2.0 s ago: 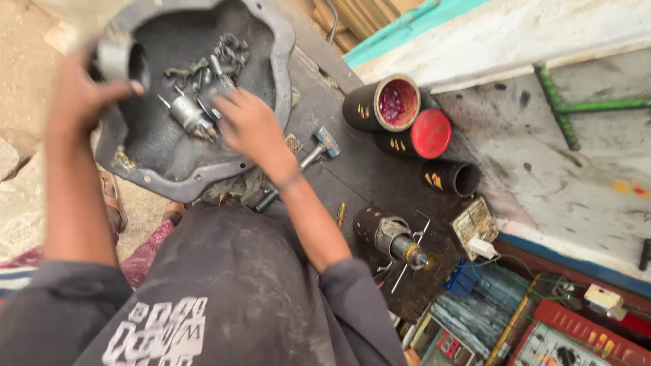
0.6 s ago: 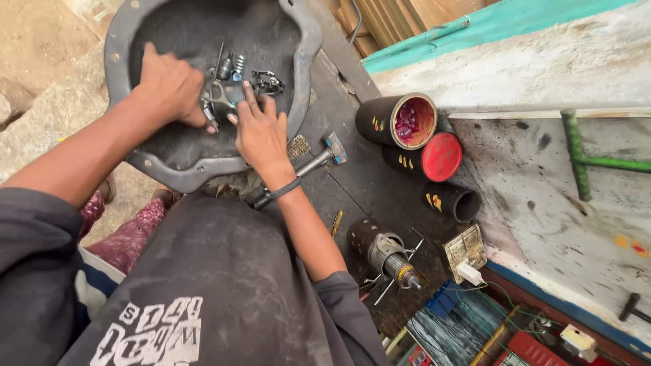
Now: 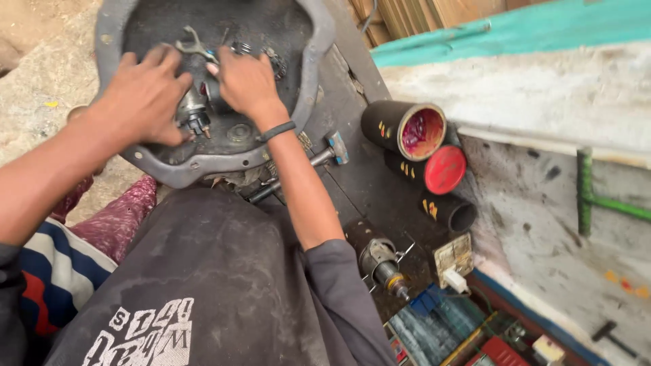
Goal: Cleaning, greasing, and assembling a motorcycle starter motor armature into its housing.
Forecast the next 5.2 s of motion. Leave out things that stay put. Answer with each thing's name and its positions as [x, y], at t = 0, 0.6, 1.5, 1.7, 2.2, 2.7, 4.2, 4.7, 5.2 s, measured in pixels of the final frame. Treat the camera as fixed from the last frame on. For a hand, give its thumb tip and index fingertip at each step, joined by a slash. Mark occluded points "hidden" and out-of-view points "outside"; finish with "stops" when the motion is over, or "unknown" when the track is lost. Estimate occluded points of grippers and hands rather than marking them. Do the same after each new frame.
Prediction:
forked metal shift lever with blue pivot: [196, 47] [237, 73] [315, 185] [342, 216] [354, 281] [374, 299] hidden hidden hidden
small red rubber block: hidden hidden [193, 57] [232, 120] [418, 260] [419, 301] [412, 280] [408, 279] [408, 275]
dark cylindrical motor body: [216, 95] [235, 97] [263, 98] [263, 98] [263, 98] hidden hidden hidden hidden
left hand: [179, 134]/[179, 78] [206, 74]/[185, 68] [179, 65]/[183, 61] [225, 100]/[222, 124] [391, 241]/[386, 239] [402, 292]/[405, 286] [385, 274]/[411, 257] stops
right hand: [211, 65]/[225, 60] [248, 97]/[259, 98] [323, 198]/[320, 178] [347, 231]/[342, 223] [372, 270]/[379, 278] [398, 285]/[402, 281] [403, 265]/[405, 268] [399, 265]/[401, 264] [396, 261]/[401, 265]

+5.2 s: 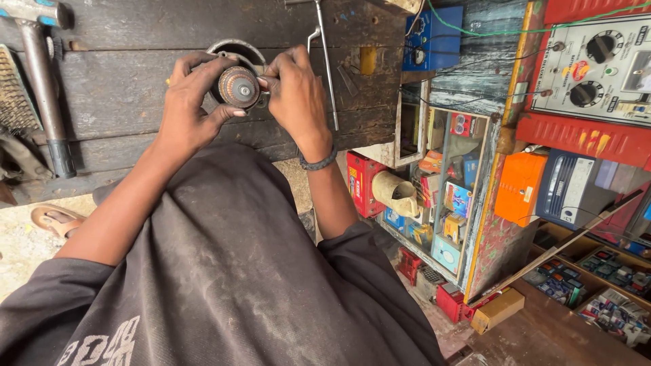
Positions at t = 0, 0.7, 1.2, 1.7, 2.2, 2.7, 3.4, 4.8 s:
forked metal shift lever with blue pivot: hidden hidden [284, 150] [283, 159] [301, 145] [299, 147] [295, 148] [233, 153]
small red rubber block: [262, 84] [145, 145] stops
left hand: [246, 116]/[231, 60] [247, 117]/[233, 62] [242, 112]/[226, 60] [224, 110]/[204, 73] [214, 124]/[204, 111] [278, 102]/[277, 74] [253, 88]/[259, 74] [156, 137]/[136, 124]
right hand: [262, 79]/[274, 76] [287, 74]/[291, 70] [298, 112]/[288, 114] [284, 162]/[282, 145] [316, 138]/[318, 129] [317, 131]/[310, 121] [309, 134]/[306, 123] [239, 170]/[234, 137]

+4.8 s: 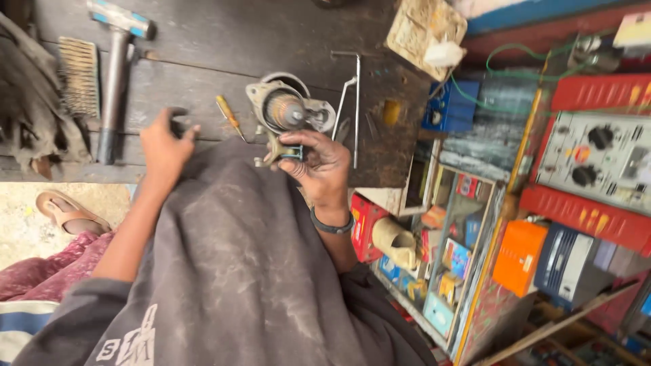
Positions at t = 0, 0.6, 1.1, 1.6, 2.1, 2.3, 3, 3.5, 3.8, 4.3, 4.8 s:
forked metal shift lever with blue pivot: [279, 151] [234, 153] [232, 167] [222, 154] outside outside outside outside outside outside outside
left hand: [197, 128]/[182, 112] [229, 151]/[230, 144] [221, 166]/[224, 168] [211, 156]/[215, 157] [161, 135]/[164, 137] [141, 143]/[141, 138] [132, 121]/[129, 120] [130, 120]/[126, 118] [131, 122]/[120, 115] [139, 132]/[126, 120] [141, 133]/[130, 124]
right hand: [280, 168]/[283, 138] [240, 157]/[243, 145] [233, 173]/[238, 156] [224, 159]/[237, 134] outside outside outside outside outside outside outside

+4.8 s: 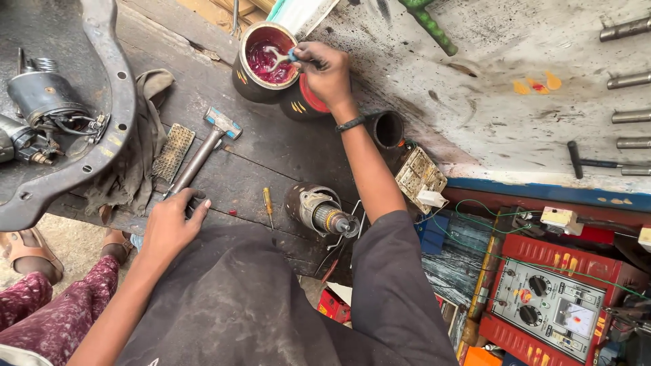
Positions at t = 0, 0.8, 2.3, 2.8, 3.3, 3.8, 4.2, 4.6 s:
forked metal shift lever with blue pivot: [282, 58] [268, 62] [327, 183] [312, 208] [326, 212] [331, 201] stops
left hand: [208, 204]/[197, 194] [211, 205]/[200, 195] [309, 209]/[318, 196] [318, 211]/[323, 209] [322, 218]/[327, 198] [325, 212]/[333, 189] [321, 204]/[329, 183] [324, 212]/[332, 191]
right hand: [301, 58]/[297, 47] [275, 59]/[281, 61] [327, 202]/[338, 214] [324, 248]/[335, 252] [331, 263]/[362, 220] [323, 264]/[351, 205] [323, 269]/[342, 216] [343, 241]/[370, 199]

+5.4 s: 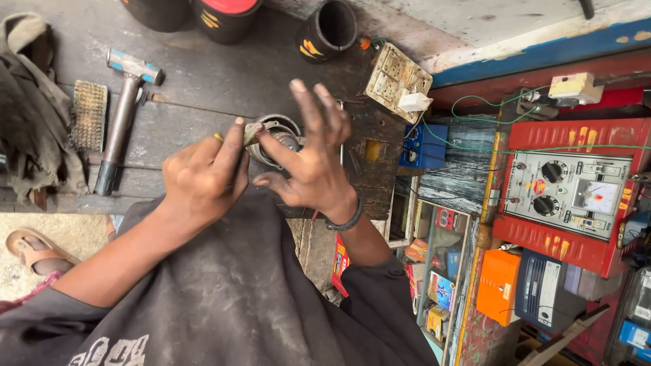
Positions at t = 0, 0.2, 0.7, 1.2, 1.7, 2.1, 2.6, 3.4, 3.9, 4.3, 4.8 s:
forked metal shift lever with blue pivot: [250, 134] [252, 133] [196, 126] [111, 158] [95, 147] [125, 150] [153, 153] [161, 154] [167, 147] [166, 145] [190, 137]
left hand: [242, 151]/[240, 119] [239, 150]/[239, 118] [193, 143]/[183, 114] [119, 170]/[99, 155] [98, 156]/[80, 134] [134, 166]/[115, 136] [150, 172]/[136, 141] [155, 175]/[141, 143] [158, 175]/[148, 138] [162, 164]/[154, 135] [190, 148]/[183, 115]
right hand: [251, 181]/[257, 130] [268, 188]/[275, 137] [240, 105]/[241, 76] [155, 26]/outside [159, 139]/[121, 80] [179, 197]/[144, 159] [195, 171]/[162, 153] [177, 176]/[171, 151] [198, 186]/[188, 151] [216, 193]/[214, 151] [233, 221]/[200, 130]

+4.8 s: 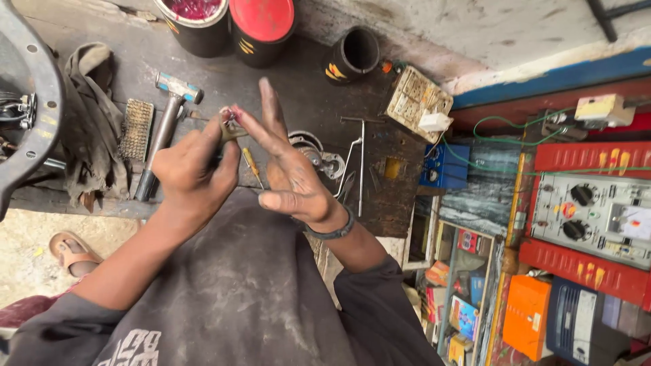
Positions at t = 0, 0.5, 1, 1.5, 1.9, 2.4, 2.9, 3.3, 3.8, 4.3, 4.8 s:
forked metal shift lever with blue pivot: [230, 128] [239, 116] [248, 112] [253, 105] [255, 109] [263, 105] [277, 112] [274, 114] [266, 114] [270, 134] [305, 186]
left hand: [229, 140]/[225, 107] [233, 130]/[225, 96] [227, 132]/[232, 94] [223, 125]/[238, 85] [228, 122]/[244, 87] [235, 107]/[255, 86] [251, 120]/[271, 97] [248, 109]/[264, 87] [248, 115]/[257, 94] [274, 144]/[280, 142] [313, 183]/[320, 187]
right hand: [268, 200]/[241, 119] [301, 209]/[249, 133] [257, 180]/[263, 109] [255, 172]/[268, 106] [252, 157]/[266, 98] [261, 161]/[271, 99] [293, 171]/[277, 116] [307, 176]/[290, 112] [288, 175]/[293, 108] [320, 204]/[356, 182] [297, 216]/[360, 211]

